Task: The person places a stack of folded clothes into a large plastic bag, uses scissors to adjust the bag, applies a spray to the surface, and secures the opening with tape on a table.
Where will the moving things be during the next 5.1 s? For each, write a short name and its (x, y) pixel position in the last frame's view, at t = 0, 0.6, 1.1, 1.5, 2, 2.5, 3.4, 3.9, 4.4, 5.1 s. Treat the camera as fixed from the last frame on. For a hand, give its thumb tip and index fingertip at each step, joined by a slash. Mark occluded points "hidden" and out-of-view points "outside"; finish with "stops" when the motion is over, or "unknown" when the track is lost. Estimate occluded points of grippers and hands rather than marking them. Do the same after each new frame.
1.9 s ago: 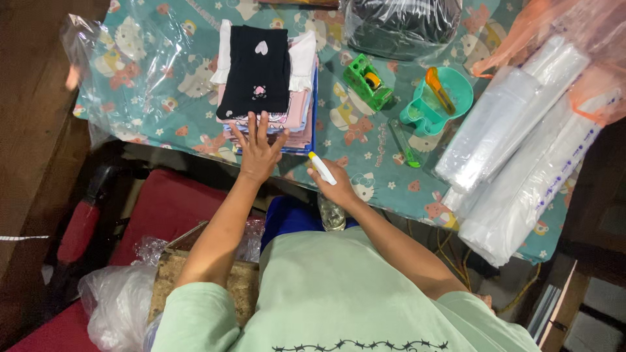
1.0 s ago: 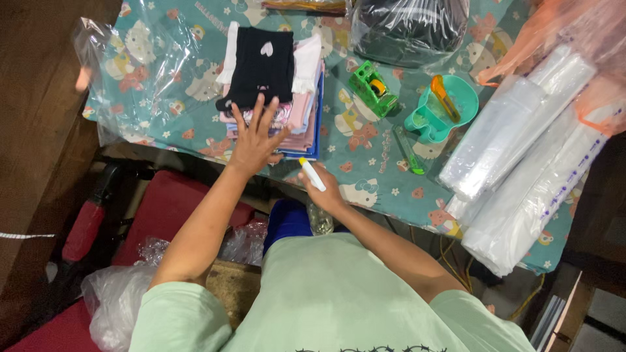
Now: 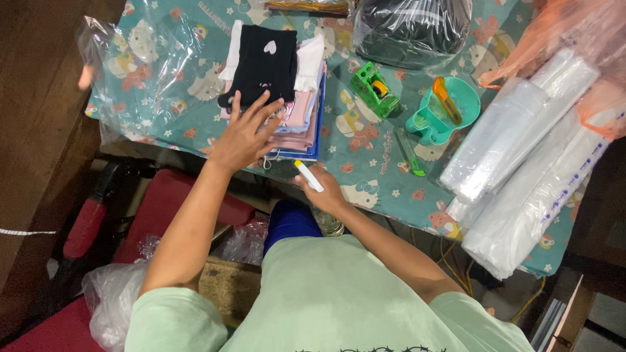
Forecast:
stack of folded clothes: (272, 84) (271, 95) (271, 95) (271, 95) (263, 107) (279, 111) (259, 131) (282, 127) (281, 137) (281, 135)
spray bottle with white and yellow nozzle: (319, 198) (447, 58) (437, 56) (430, 62) stops
clear plastic bag: (137, 78) (137, 78) (137, 78) (137, 78) (137, 78) (137, 78) (137, 78) (137, 78) (137, 78) (140, 96)
left hand: (273, 144)/(282, 114) (294, 87)/(268, 50) (297, 98)/(267, 56) (243, 123)/(206, 105) (223, 151)/(242, 151) (213, 77)/(224, 82) (258, 136)/(210, 112) (237, 144)/(233, 157) (235, 140)/(238, 130) (197, 84)/(166, 84)
right hand: (298, 179)/(302, 175) (456, 12)/(460, 5) (434, 33)/(478, 1) (359, 41)/(361, 22) (266, 57)/(276, 66) (324, 131)/(324, 126) (256, 123)/(239, 90) (295, 78)/(298, 85) (309, 109)/(304, 116) (242, 71)/(237, 55)

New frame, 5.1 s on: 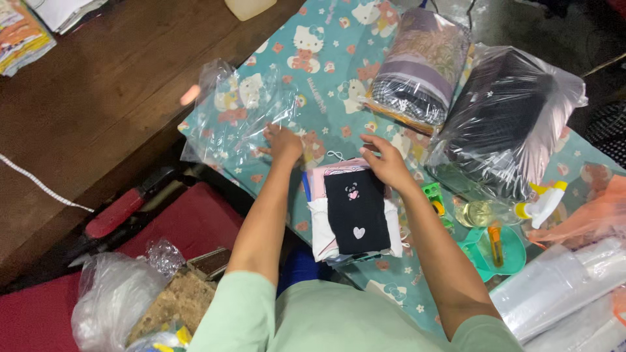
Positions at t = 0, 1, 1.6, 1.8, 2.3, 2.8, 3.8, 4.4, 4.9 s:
clear plastic bag: (242, 115) (294, 69) (319, 107) (318, 107) (311, 105) (314, 109) (310, 119) (321, 122) (318, 116)
left hand: (304, 134)/(277, 122) (246, 101)/(226, 76) (295, 151)/(285, 133) (296, 157)/(287, 139) (297, 187)/(299, 167) (300, 158)/(295, 151) (318, 181)/(317, 177) (332, 187)/(338, 177) (352, 180)/(356, 169)
right hand: (363, 151)/(363, 136) (365, 64)/(353, 29) (366, 144)/(365, 119) (366, 146)/(361, 124) (370, 159)/(366, 153) (373, 144)/(368, 130) (329, 195)/(324, 165) (351, 190)/(358, 152) (375, 175)/(374, 150)

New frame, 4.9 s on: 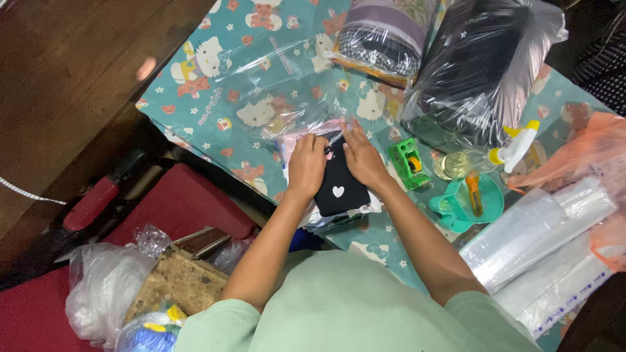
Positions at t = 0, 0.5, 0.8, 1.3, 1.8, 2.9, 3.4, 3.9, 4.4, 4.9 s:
stack of folded clothes: (335, 176) (333, 171) (332, 171) (329, 171) stops
clear plastic bag: (286, 93) (285, 87) (291, 89) (301, 88) (300, 86) (292, 96) (294, 102) (294, 95) (307, 96) (305, 96)
left hand: (322, 156)/(325, 144) (332, 148)/(335, 138) (350, 144)/(351, 132) (348, 143)/(350, 137) (341, 158)/(341, 152) (273, 163)/(271, 159) (282, 180)/(282, 177) (384, 202)/(382, 169) (379, 192)/(371, 165) (379, 196)/(378, 171)
right hand: (347, 147)/(344, 121) (368, 139)/(362, 128) (353, 133)/(351, 126) (365, 150)/(368, 147) (375, 133)/(374, 124) (284, 201)/(280, 179) (292, 193)/(289, 182) (366, 149)/(360, 136) (371, 159)/(371, 157) (361, 147)/(358, 141)

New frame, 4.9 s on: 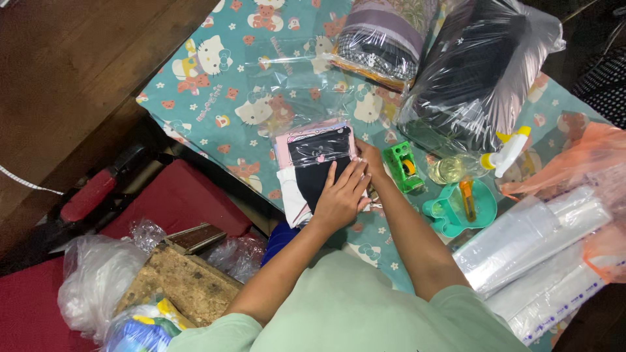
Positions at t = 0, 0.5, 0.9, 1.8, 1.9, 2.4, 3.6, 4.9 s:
clear plastic bag: (301, 98) (297, 103) (293, 104) (293, 106) (293, 108) (298, 112) (309, 110) (299, 121)
left hand: (368, 201)/(367, 175) (369, 201)/(368, 170) (266, 174)/(264, 162) (267, 167)/(265, 165) (266, 169)/(264, 169) (276, 186)/(274, 185) (368, 187)/(369, 170) (280, 194)/(277, 195)
right hand: (356, 151)/(353, 144) (368, 161)/(363, 153) (293, 195)/(285, 180) (280, 205)/(273, 178) (279, 203)/(273, 177) (297, 202)/(294, 187) (369, 168)/(369, 166) (306, 207)/(286, 196)

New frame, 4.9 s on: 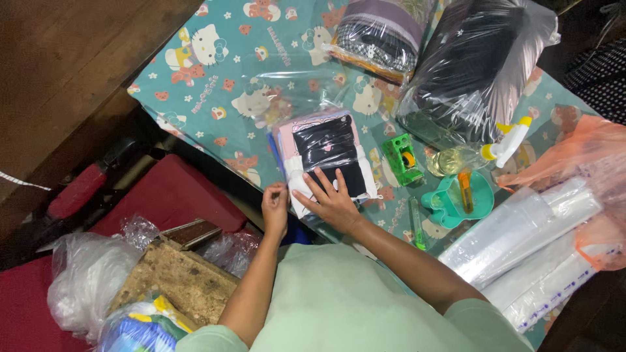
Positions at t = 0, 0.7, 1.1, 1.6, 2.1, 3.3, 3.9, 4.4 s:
stack of folded clothes: (325, 161) (327, 158) (325, 158) (330, 159) (328, 159) (322, 131) (325, 127) (320, 123)
clear plastic bag: (305, 115) (304, 113) (303, 112) (307, 112) (310, 113) (316, 106) (319, 104) (313, 101)
left hand: (285, 188)/(282, 189) (285, 191)/(286, 187) (358, 211)/(365, 189) (363, 199)/(372, 181) (278, 183)/(272, 169) (284, 159)/(282, 158) (285, 165)/(285, 159) (280, 167)/(280, 166)
right hand: (313, 201)/(295, 191) (318, 211)/(301, 198) (378, 154)/(372, 147) (373, 162)/(373, 161) (362, 159)/(365, 147) (361, 150)/(357, 146) (322, 178)/(315, 187) (315, 171)/(309, 169)

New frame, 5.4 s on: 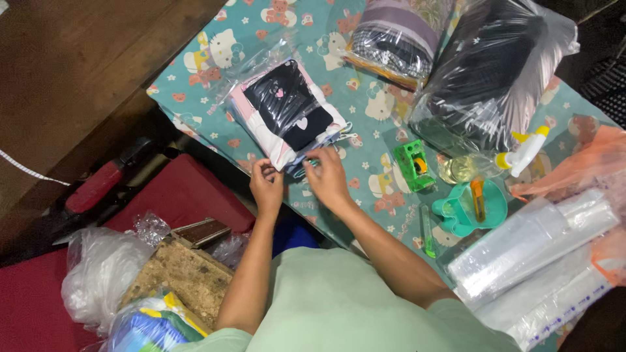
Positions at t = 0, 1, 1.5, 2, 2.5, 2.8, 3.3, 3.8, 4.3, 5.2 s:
stack of folded clothes: (288, 111) (291, 113) (289, 114) (288, 121) (298, 126) (324, 131) (317, 131) (286, 109) (253, 90) (254, 97)
clear plastic bag: (277, 98) (279, 97) (278, 102) (281, 110) (297, 116) (321, 122) (312, 124) (287, 123) (266, 120) (282, 131)
left hand: (279, 166)/(270, 159) (300, 171)/(300, 160) (337, 155)/(340, 140) (283, 180)/(263, 161) (278, 178)/(283, 176) (298, 190)/(304, 185) (300, 207)/(298, 202) (291, 215)/(289, 209) (285, 222)/(283, 209) (283, 227)/(276, 192)
right hand: (310, 165)/(311, 153) (341, 125)/(335, 119) (340, 119)/(343, 116) (333, 135)/(335, 108) (354, 137)/(345, 139) (374, 169)/(371, 164) (324, 176)/(323, 176) (304, 152)/(302, 152) (275, 130)/(275, 132) (356, 137)/(352, 129)

